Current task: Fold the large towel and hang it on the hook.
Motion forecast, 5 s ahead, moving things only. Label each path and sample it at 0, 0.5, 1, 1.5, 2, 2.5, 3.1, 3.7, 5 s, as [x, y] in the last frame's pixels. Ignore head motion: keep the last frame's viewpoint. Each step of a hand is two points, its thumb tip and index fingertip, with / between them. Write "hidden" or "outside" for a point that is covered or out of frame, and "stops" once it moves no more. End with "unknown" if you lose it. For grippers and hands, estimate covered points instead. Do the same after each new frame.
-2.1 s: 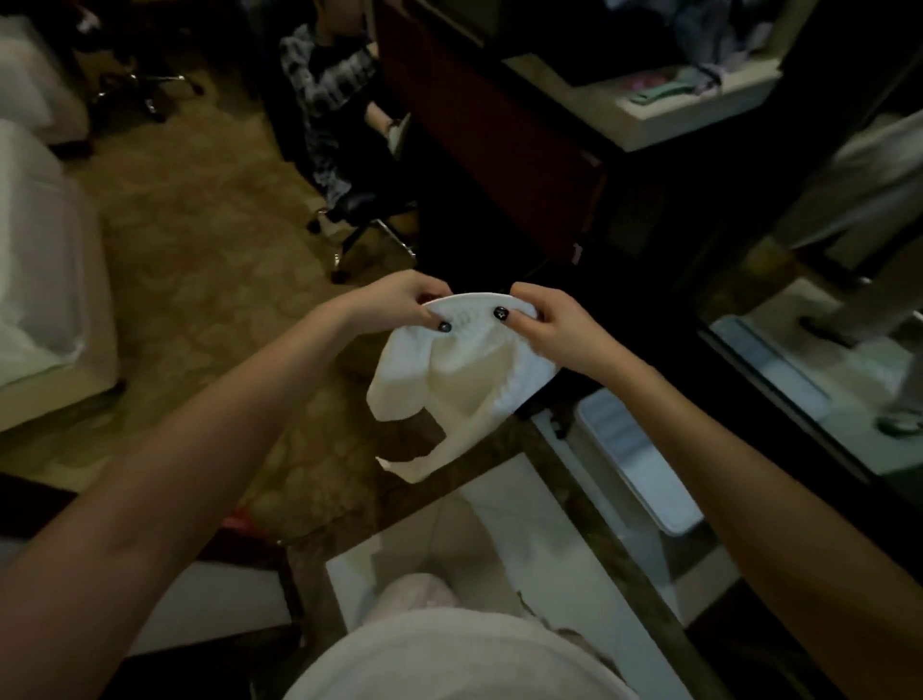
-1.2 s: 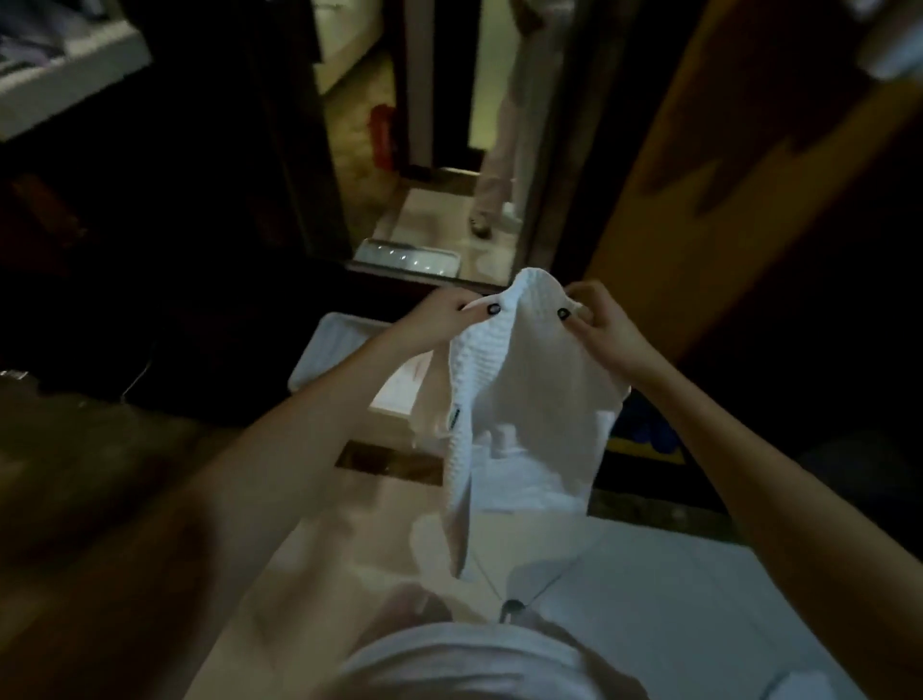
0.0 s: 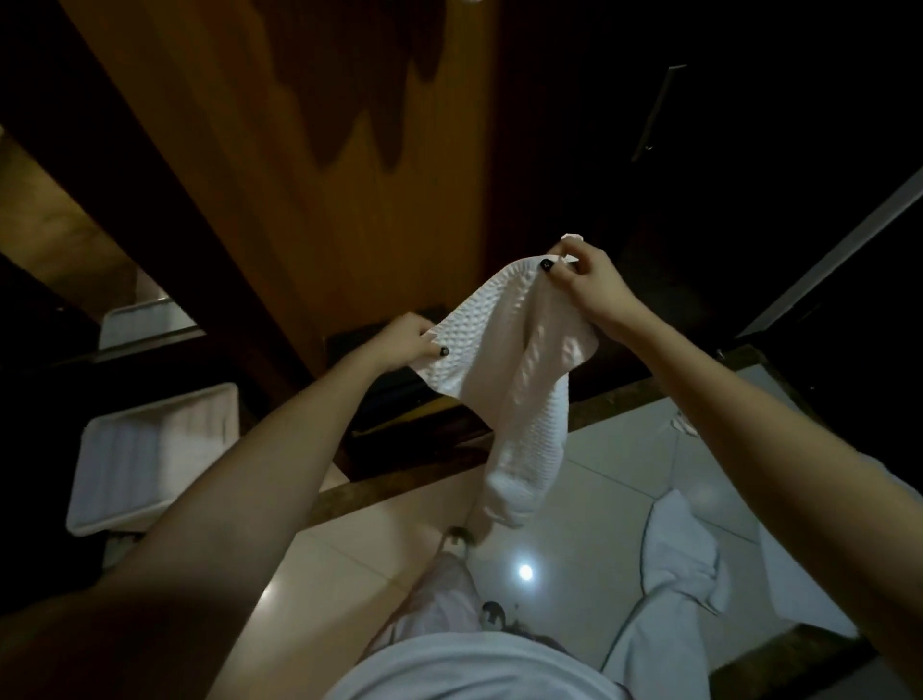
large white textured towel: [519, 368] [559, 289] [539, 245] [576, 241] [617, 260] [621, 334] [604, 356] [635, 367] [653, 355]
left hand: [447, 349]/[437, 353] [528, 238]/[550, 234] [524, 215]/[518, 219] [565, 175]/[564, 172] [608, 148]/[612, 141] [605, 167]/[599, 163] [588, 62]/[581, 76] outside outside
right hand: [546, 256]/[547, 269] [604, 216]/[608, 221] [561, 169]/[563, 181] [596, 165]/[588, 156] [612, 143]/[606, 155] [611, 151]/[629, 159] [705, 253]/[681, 197] outside outside

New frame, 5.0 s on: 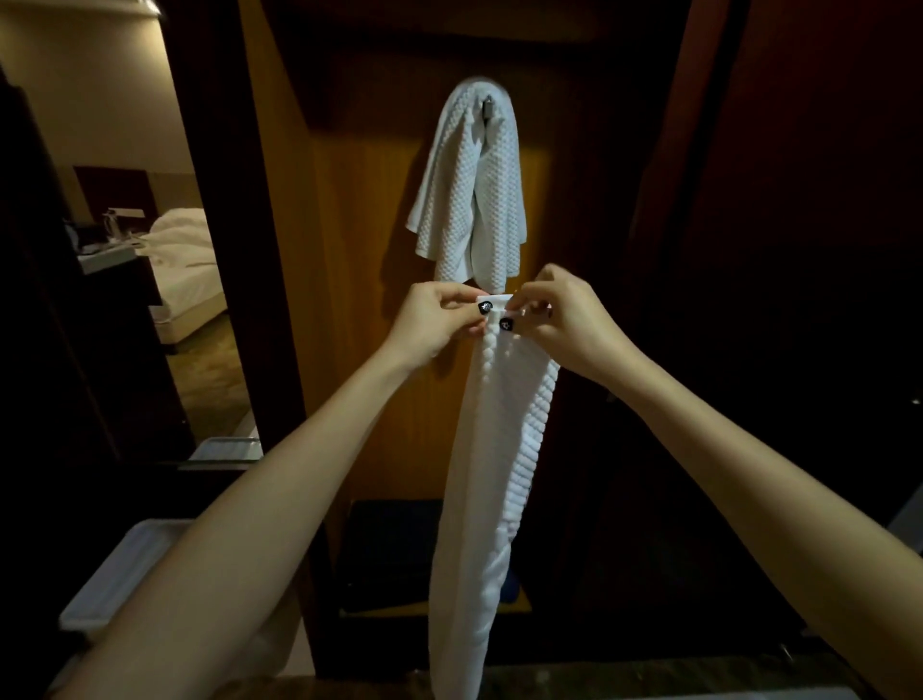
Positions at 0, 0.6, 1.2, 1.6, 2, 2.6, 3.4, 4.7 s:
large white textured towel: [487, 483] [453, 481] [453, 457] [509, 459] [467, 457] [509, 443] [534, 442] [462, 449]
left hand: [485, 309]/[490, 295] [455, 301]/[459, 282] [417, 260]/[395, 217] [472, 268]/[477, 260] [486, 210]/[491, 208] [458, 323]/[442, 319] [501, 349]/[501, 338] [458, 254]/[443, 252]
right hand: [508, 318]/[506, 311] [504, 326]/[527, 318] [477, 256]/[502, 256] [533, 211]/[547, 168] [527, 315]/[564, 256] [535, 276]/[526, 231] [584, 263]/[588, 215] [510, 330]/[553, 266]

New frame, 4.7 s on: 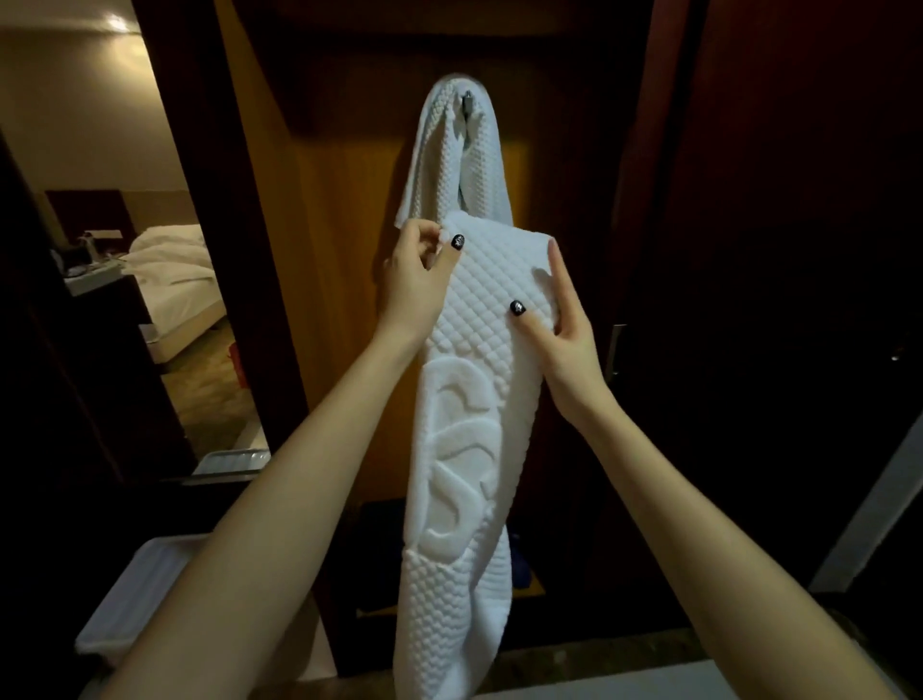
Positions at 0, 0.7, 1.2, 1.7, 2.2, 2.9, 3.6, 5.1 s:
large white textured towel: [473, 426] [522, 413] [513, 423] [498, 412] [498, 444] [512, 435] [522, 368] [539, 399]
left hand: [456, 242]/[441, 240] [463, 335]/[466, 339] [483, 316]/[488, 314] [473, 265]/[458, 259] [481, 347]/[453, 330] [486, 483]/[503, 464] [449, 510]/[466, 502] [496, 380]/[499, 377]
right hand: [511, 309]/[546, 246] [539, 284]/[535, 243] [542, 276]/[540, 259] [530, 359]/[522, 360] [519, 290]/[515, 289] [561, 275]/[566, 268] [579, 264]/[584, 261] [562, 272]/[551, 266]

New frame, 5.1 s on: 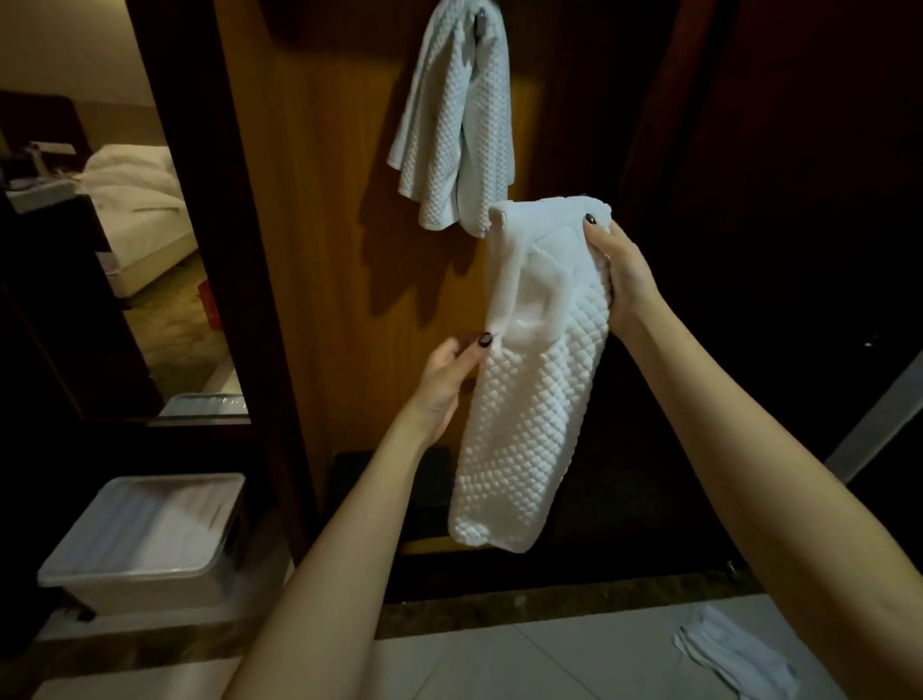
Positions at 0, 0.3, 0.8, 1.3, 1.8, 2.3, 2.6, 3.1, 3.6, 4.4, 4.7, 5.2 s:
large white textured towel: [537, 361] [546, 384] [554, 394] [559, 390] [558, 398] [529, 364] [555, 377] [562, 388] [549, 376] [534, 358] [544, 352] [541, 319]
left hand: [495, 338]/[496, 336] [507, 291]/[530, 296] [521, 307]/[510, 284] [523, 291]/[542, 309] [547, 307]/[549, 317] [479, 305]/[502, 295] [525, 361]/[507, 310] [533, 435]/[545, 423] [490, 428]/[479, 422] [456, 447]/[472, 431] [476, 456]/[470, 463] [437, 432]/[432, 412]
right hand: [575, 226]/[561, 219] [586, 214]/[565, 207] [589, 228]/[587, 210] [602, 236]/[589, 218] [617, 212]/[593, 206] [616, 172]/[585, 178] [616, 175]/[588, 177] [616, 192]/[596, 193] [637, 203]/[628, 201] [630, 211]/[610, 209] [643, 213]/[617, 214] [633, 204]/[652, 201]

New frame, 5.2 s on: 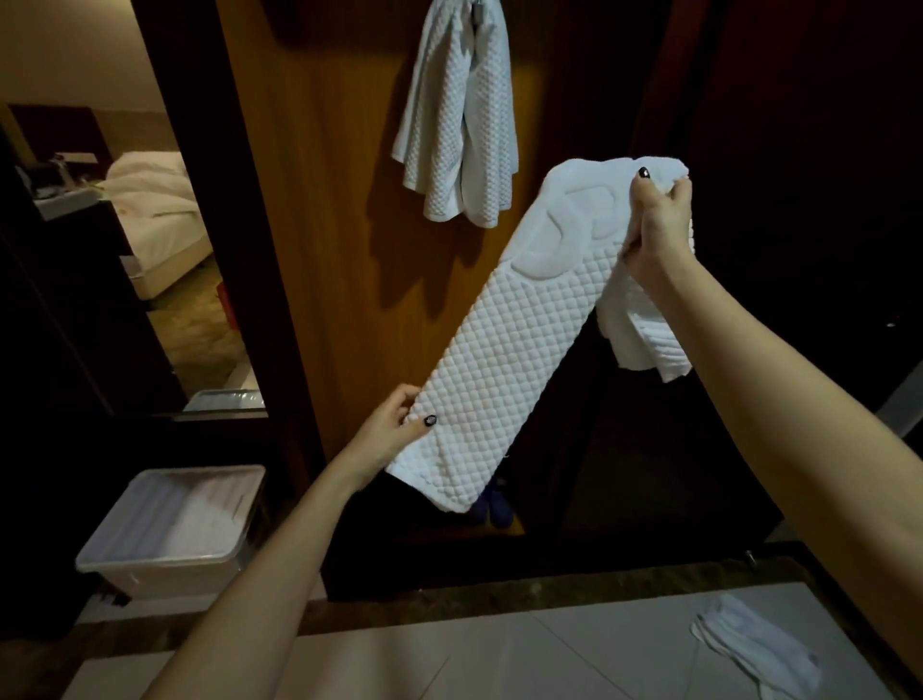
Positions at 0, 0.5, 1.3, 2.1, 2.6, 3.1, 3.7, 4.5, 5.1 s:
large white textured towel: [541, 303] [560, 139] outside outside outside outside outside outside outside
left hand: [440, 416]/[436, 397] [371, 236]/[385, 230] [343, 6]/outside [370, 89]/[373, 95] [463, 13]/outside outside [453, 49]/[433, 17] [452, 138]/[437, 131] [450, 197]/[437, 189]
right hand: [630, 185]/[650, 181] [647, 79]/[684, 70] outside outside/[539, 2] [519, 6]/outside outside [501, 39]/[511, 5] [499, 139]/[500, 133] [502, 180]/[505, 170]

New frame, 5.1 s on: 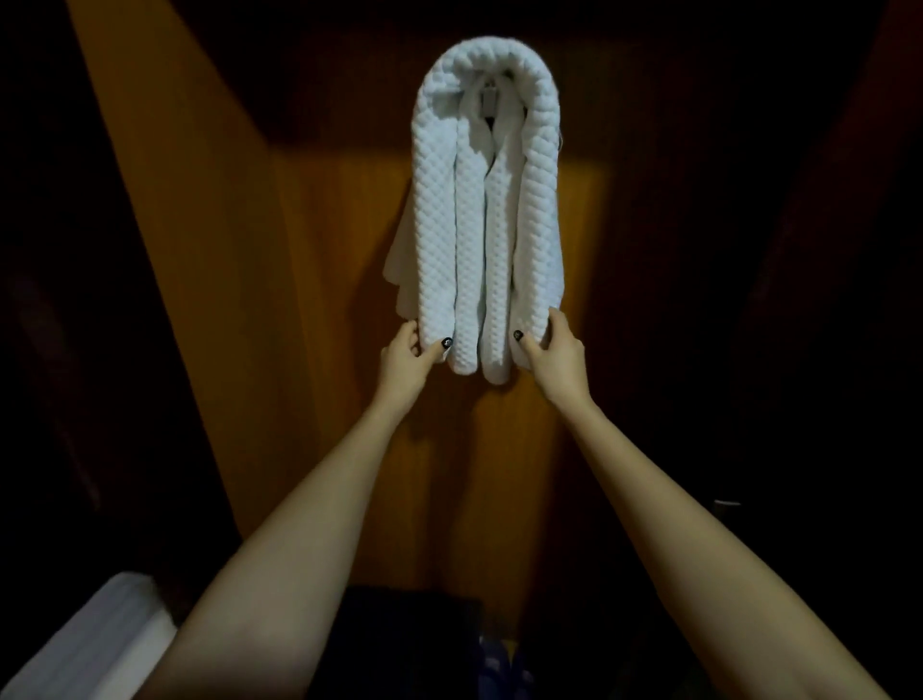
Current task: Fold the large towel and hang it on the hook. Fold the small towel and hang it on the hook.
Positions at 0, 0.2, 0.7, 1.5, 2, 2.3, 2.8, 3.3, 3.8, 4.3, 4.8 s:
large white textured towel: [487, 61] [419, 258] stops
left hand: [446, 345]/[432, 328] [416, 441]/[395, 421] outside outside outside outside outside outside outside outside [350, 576]/[372, 586]
right hand: [523, 330]/[534, 311] [495, 432]/[515, 393] outside outside outside outside outside outside outside outside [370, 603]/[393, 626]

